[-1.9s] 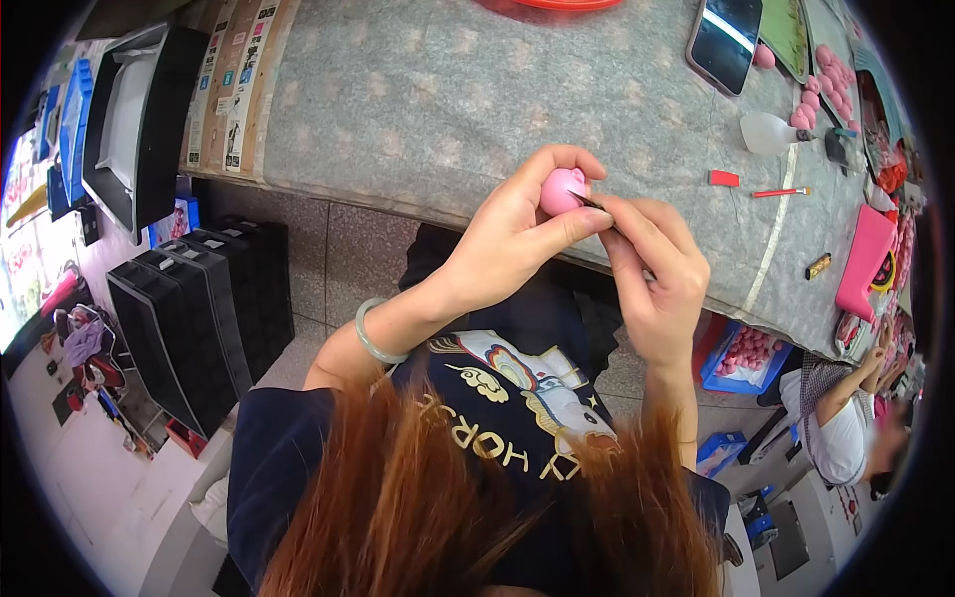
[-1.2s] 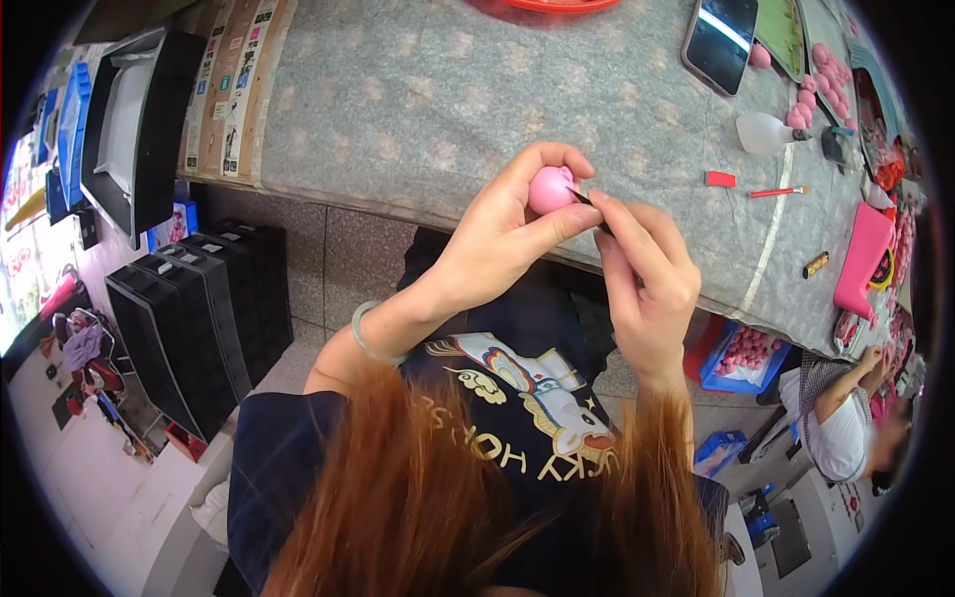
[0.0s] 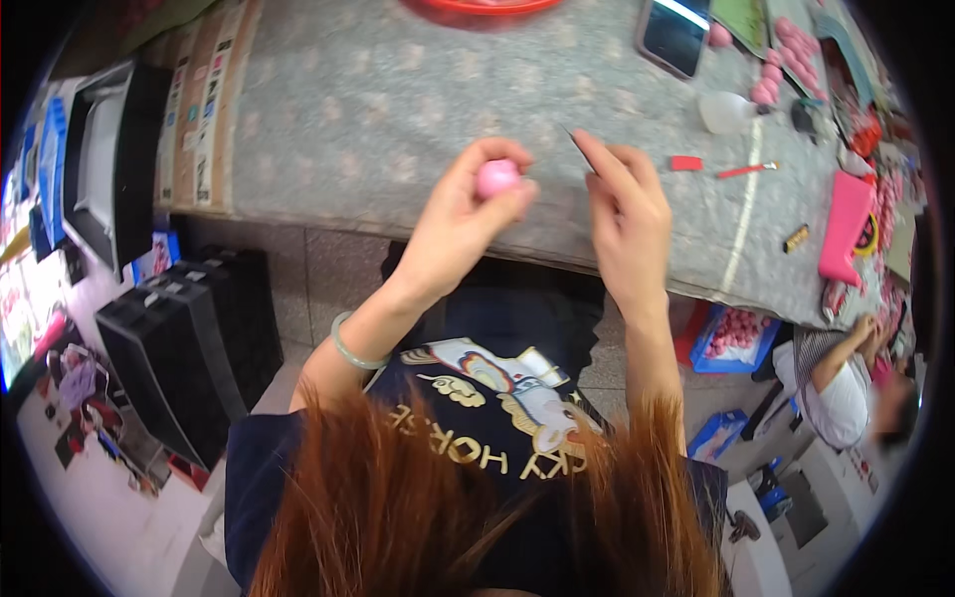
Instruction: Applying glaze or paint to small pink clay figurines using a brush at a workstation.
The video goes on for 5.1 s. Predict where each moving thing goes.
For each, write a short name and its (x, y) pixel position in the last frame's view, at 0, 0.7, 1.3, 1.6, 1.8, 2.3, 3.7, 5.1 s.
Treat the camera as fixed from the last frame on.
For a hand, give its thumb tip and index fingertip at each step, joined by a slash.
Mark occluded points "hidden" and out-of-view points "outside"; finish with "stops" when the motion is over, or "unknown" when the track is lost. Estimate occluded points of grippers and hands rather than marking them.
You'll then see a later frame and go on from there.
small pink figurine: (498, 179) (541, 185) (547, 196) stops
small red sanding pad: (685, 163) (619, 202) (559, 209) (574, 194) (575, 198) (559, 214) (576, 199) (564, 208)
left hand: (527, 187)/(526, 163) (564, 211)/(559, 160) (567, 217)/(559, 174) (565, 217)/(559, 175) (565, 217)/(560, 175) stops
right hand: (589, 185)/(578, 146) (627, 193)/(627, 178) (582, 187)/(585, 180) (586, 184)/(588, 177) (583, 188)/(588, 182) (580, 191)/(585, 191) (585, 187)/(590, 188) (582, 186)/(589, 183)

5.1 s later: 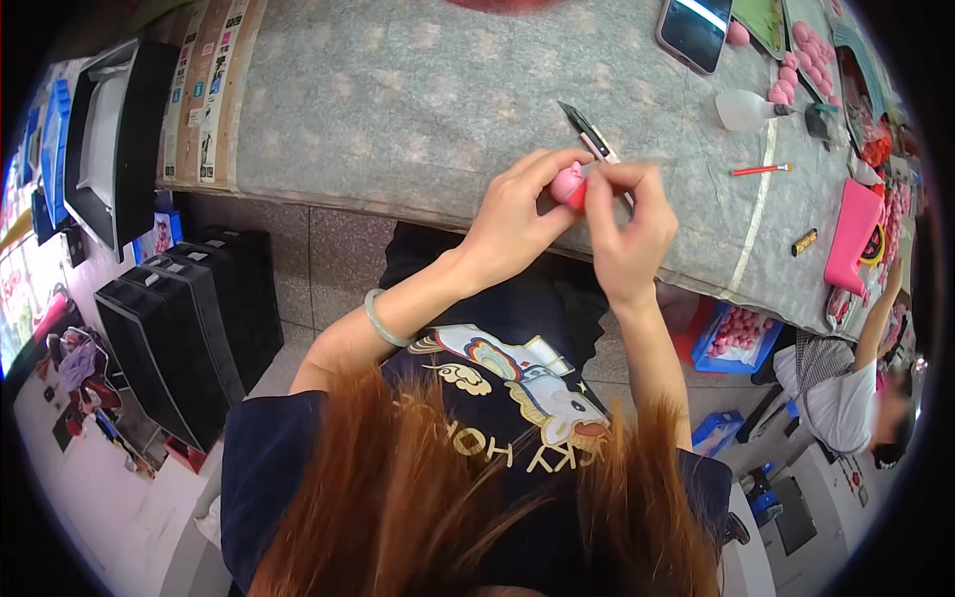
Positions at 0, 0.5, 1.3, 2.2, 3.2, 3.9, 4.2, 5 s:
small pink figurine: (567, 184) (564, 179) (598, 187) (609, 186) (577, 186) (580, 181) (582, 181) (580, 197)
small red sanding pad: (577, 196) (573, 194) (629, 150) stops
red-handled paintbrush: (760, 169) (760, 169) (785, 183) (876, 146) (684, 220) (701, 222) (680, 244) (671, 243)
left hand: (580, 207)/(585, 159) (582, 204)/(579, 158) (617, 214)/(614, 158) (627, 214)/(625, 159) (586, 210)/(588, 166) (585, 207)/(588, 164) (589, 207)/(590, 163) (562, 168)/(602, 166)
right hand: (601, 172)/(607, 169) (604, 168)/(612, 168) (807, 195)/(808, 180) (864, 132)/(863, 131) (649, 200)/(642, 190) (649, 213)/(646, 205) (648, 202)/(643, 193) (619, 229)/(642, 192)

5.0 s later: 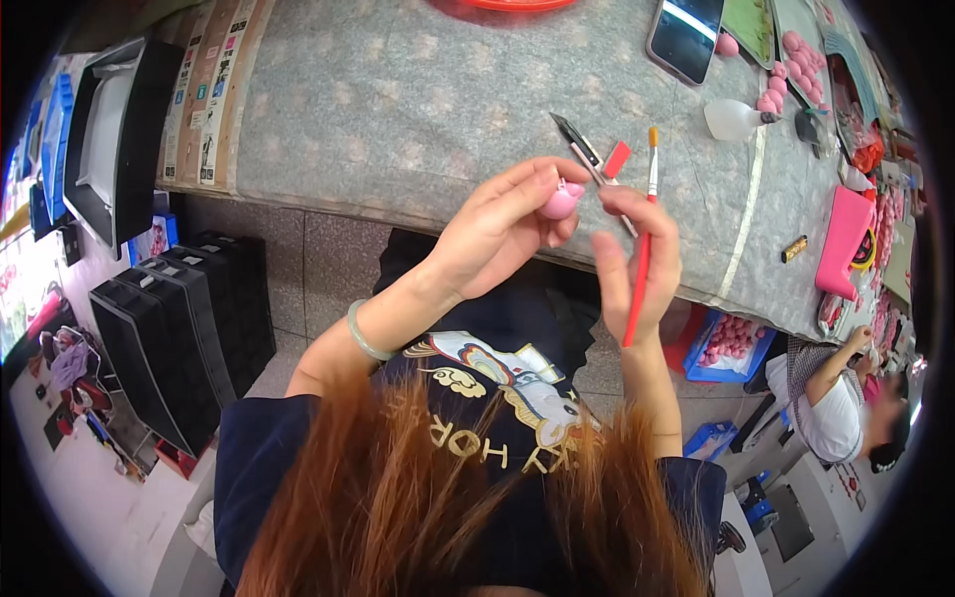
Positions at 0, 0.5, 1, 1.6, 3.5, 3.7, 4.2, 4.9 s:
small pink figurine: (561, 200) (567, 205) (577, 213) (513, 179) stops
utility knife: (592, 163) (592, 163) (592, 163) (589, 160) (555, 197) stops
red-handled paintbrush: (645, 239) (623, 234) (636, 250) (612, 184) (585, 235) stops
left hand: (544, 173)/(583, 172) (553, 167)/(597, 181) (547, 186)/(586, 182) (526, 184)/(540, 149) (536, 203)/(532, 157) (540, 203)/(533, 156) (547, 198)/(534, 155) (552, 201)/(542, 159)
right hand: (600, 230)/(620, 195) (555, 226)/(601, 189) (556, 228)/(620, 212) (592, 176)/(607, 154) (560, 216)/(546, 177) stops

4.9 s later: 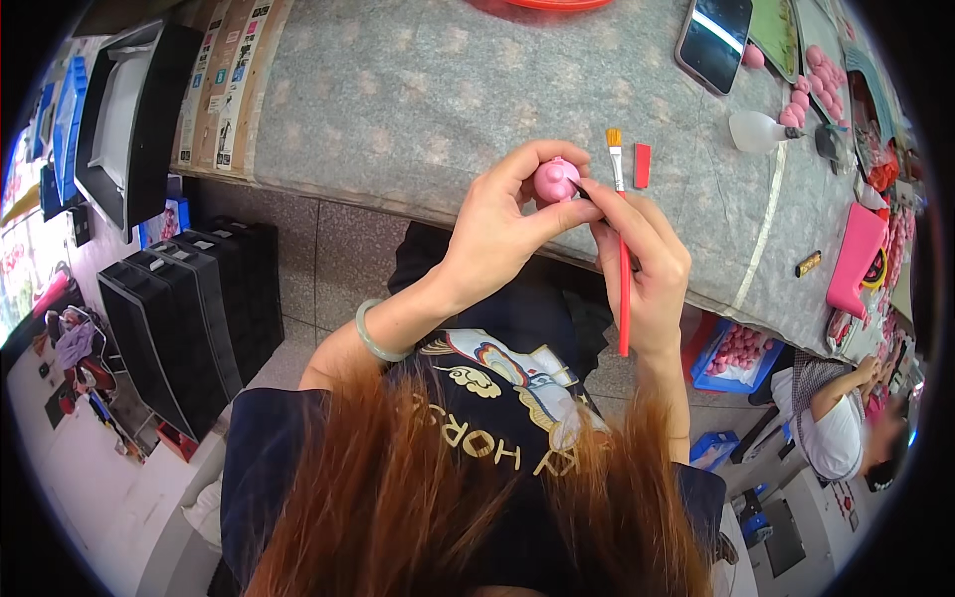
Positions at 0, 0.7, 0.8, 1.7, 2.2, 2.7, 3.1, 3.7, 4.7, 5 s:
utility knife: (586, 196) (590, 193) (590, 193) (690, 187) stops
small red sanding pad: (642, 166) (642, 166) (642, 166) (615, 170) (596, 169) (606, 157) (602, 154) (596, 162) (599, 152) (599, 165)
red-handled paintbrush: (622, 243) (625, 240) (625, 241) (667, 202) (643, 204) (638, 203) (632, 199) (626, 207) (627, 199) (627, 211)
right hand: (600, 226)/(590, 184) (604, 220)/(595, 181) (604, 221)/(595, 182) (620, 180)/(645, 179) (600, 171)/(625, 179) (601, 173)/(624, 188) (599, 166)/(621, 178) (597, 169)/(617, 184) (599, 167)/(615, 187) (600, 172)/(616, 193)

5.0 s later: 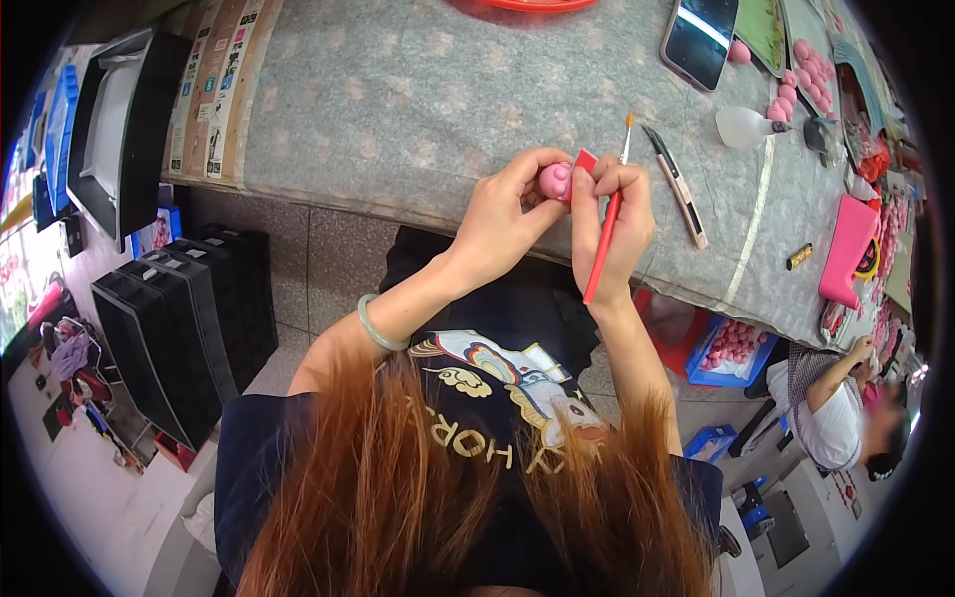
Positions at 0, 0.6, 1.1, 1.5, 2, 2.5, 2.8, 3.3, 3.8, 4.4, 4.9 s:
small pink figurine: (557, 182) (556, 179) (555, 181) (556, 180) (547, 171) (547, 169) (549, 171) (553, 175) (557, 191) (564, 213) (565, 212)
small red sanding pad: (583, 164) (589, 149) (586, 153) (596, 146) (619, 137) stops
red-handled paintbrush: (612, 209) (614, 196) (613, 198) (620, 194) (654, 195) (662, 186) (660, 200) (657, 205) (669, 214) (695, 249) (704, 252)
left hand: (564, 202)/(563, 164) (566, 199)/(562, 166) (565, 200)/(562, 168) (564, 201)/(560, 163) (561, 196)/(560, 153) (563, 194)/(561, 153) (565, 195)/(563, 153) (573, 198)/(568, 156) (578, 210)/(560, 171) (569, 221)/(570, 196) (589, 242)/(570, 183)
right hand: (584, 171)/(600, 191) (582, 166)/(600, 183) (581, 164)/(600, 180) (597, 157)/(608, 168) (634, 172)/(617, 168) (627, 176)/(614, 172) (612, 179)/(606, 177) (613, 187)/(604, 187) (638, 195)/(627, 190) (661, 218)/(646, 215) (695, 232)/(666, 218)

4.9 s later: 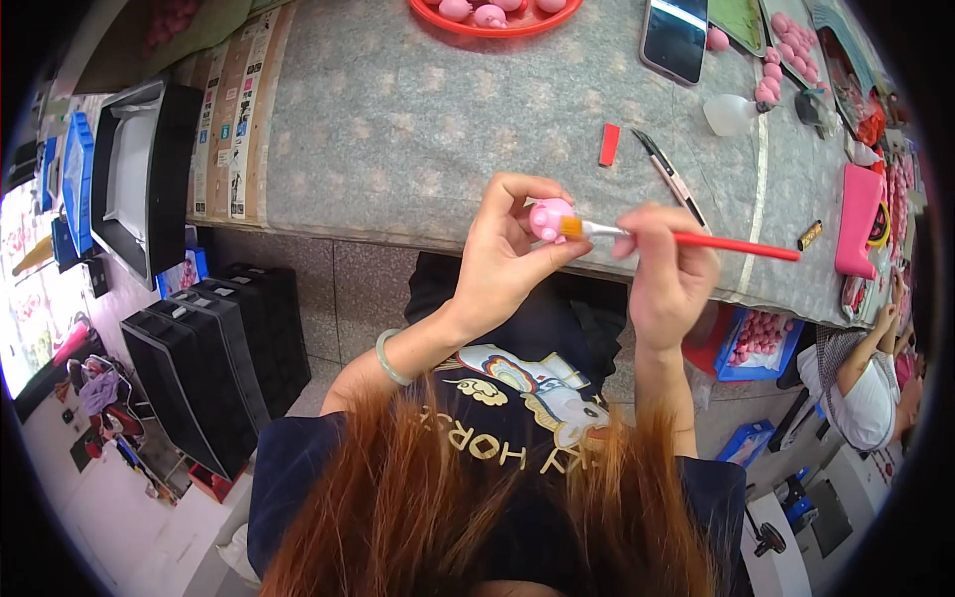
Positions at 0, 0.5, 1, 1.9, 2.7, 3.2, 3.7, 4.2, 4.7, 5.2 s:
small pink figurine: (551, 219) (562, 215) (576, 217) (565, 209) (579, 221) (572, 224) (569, 226) (572, 231) (545, 196) (546, 200)
small red sanding pad: (609, 145) (609, 145) (609, 145) (609, 145) (609, 145) (609, 145) (609, 145) (609, 145) (593, 138) (561, 177)
red-handled paintbrush: (679, 237) (630, 233) (650, 248) (648, 261) (651, 257) (632, 246) (623, 247) (657, 240) (630, 163) (615, 192)
left hand: (577, 244)/(552, 193) (563, 239)/(554, 191) (578, 243)/(568, 189) (565, 237)/(555, 178) (579, 257)/(564, 186) (582, 263)/(573, 195) (581, 266)/(567, 201) (581, 255)/(579, 204) (561, 217)/(551, 173) (557, 216)/(551, 183)
right hand: (667, 220)/(640, 211) (564, 238)/(603, 205) (573, 249)/(624, 222) (581, 247)/(628, 231) (579, 254)/(639, 213) (602, 214)/(586, 217) (602, 225)/(590, 223) (617, 203)/(612, 202) (595, 153)/(614, 148) (566, 179)/(593, 178)

